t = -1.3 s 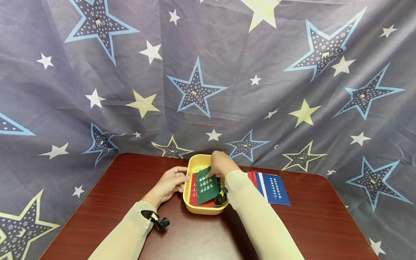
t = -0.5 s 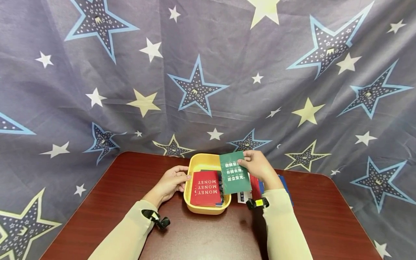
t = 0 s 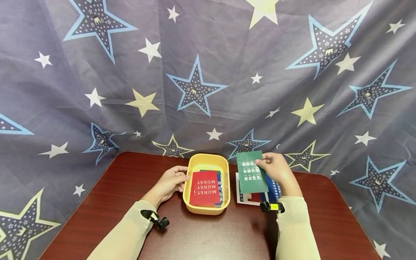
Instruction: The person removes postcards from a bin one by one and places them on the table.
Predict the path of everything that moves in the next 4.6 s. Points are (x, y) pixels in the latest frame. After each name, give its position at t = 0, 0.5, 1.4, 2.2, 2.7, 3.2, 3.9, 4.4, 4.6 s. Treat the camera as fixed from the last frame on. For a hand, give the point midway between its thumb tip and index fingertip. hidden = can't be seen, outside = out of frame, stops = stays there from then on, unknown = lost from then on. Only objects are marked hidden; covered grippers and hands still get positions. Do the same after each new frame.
green postcard with white text: (252, 172) (279, 175) (277, 189) (278, 189) (270, 191) stops
right hand: (250, 160) (279, 163) (278, 181) (278, 180) (264, 165) (235, 162) (203, 167) (202, 178) (204, 172)

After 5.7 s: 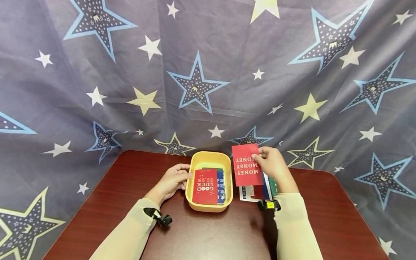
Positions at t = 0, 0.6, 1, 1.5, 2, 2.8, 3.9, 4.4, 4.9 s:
red MONEY postcard: (248, 165) (270, 166) (289, 176) (285, 184) (282, 187) (277, 188) stops
right hand: (247, 155) (271, 157) (291, 163) (284, 175) (282, 182) (265, 163) (202, 162) (201, 177) (209, 162)

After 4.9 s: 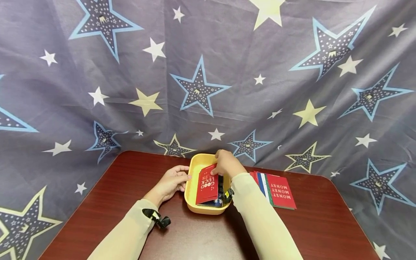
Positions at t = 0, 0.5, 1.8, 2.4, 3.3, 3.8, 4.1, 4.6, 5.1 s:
red GOOD LUCK postcard: (208, 185) (223, 165) (289, 185) (282, 190) stops
right hand: (209, 164) (223, 156) (287, 172) (282, 183) (252, 163) (216, 160) (204, 166) (203, 177) (202, 176)

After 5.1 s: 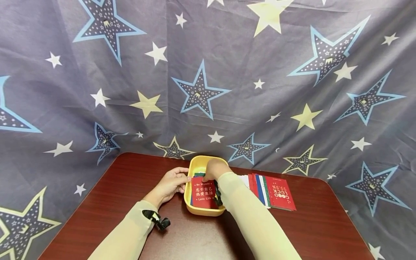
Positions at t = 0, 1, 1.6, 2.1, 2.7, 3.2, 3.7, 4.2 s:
red Be Myself, Love Life postcard: (204, 192) (206, 190) (229, 170) (248, 170) (280, 178) (285, 189) (283, 192) (282, 192)
right hand: (202, 178) (205, 176) (228, 158) (250, 160) (279, 165) (285, 175) (283, 183) (278, 179)

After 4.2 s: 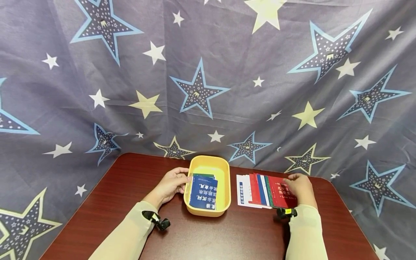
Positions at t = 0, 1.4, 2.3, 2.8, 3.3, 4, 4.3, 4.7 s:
blue postcard with large white characters: (203, 193) (203, 193) (211, 189) (223, 176) (259, 175) (289, 188) (289, 190) (289, 193)
right hand: (280, 179) (201, 175) (206, 172) (220, 163) (253, 160) (289, 172) (289, 178) (285, 183)

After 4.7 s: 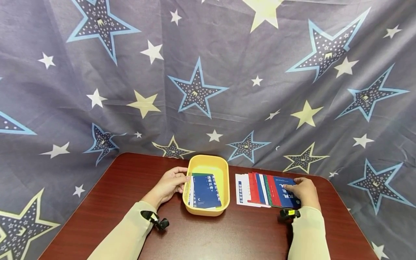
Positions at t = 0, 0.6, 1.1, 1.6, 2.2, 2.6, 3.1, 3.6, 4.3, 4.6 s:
blue postcard with crescent moon: (207, 191) (207, 191) (207, 191) (207, 191) (204, 193) (203, 193) (209, 182) (230, 172) (262, 172) (274, 172)
right hand: (284, 182) (276, 173) (236, 166) (205, 166) (199, 180) (199, 183) (208, 170) (227, 161) (259, 160) (272, 160)

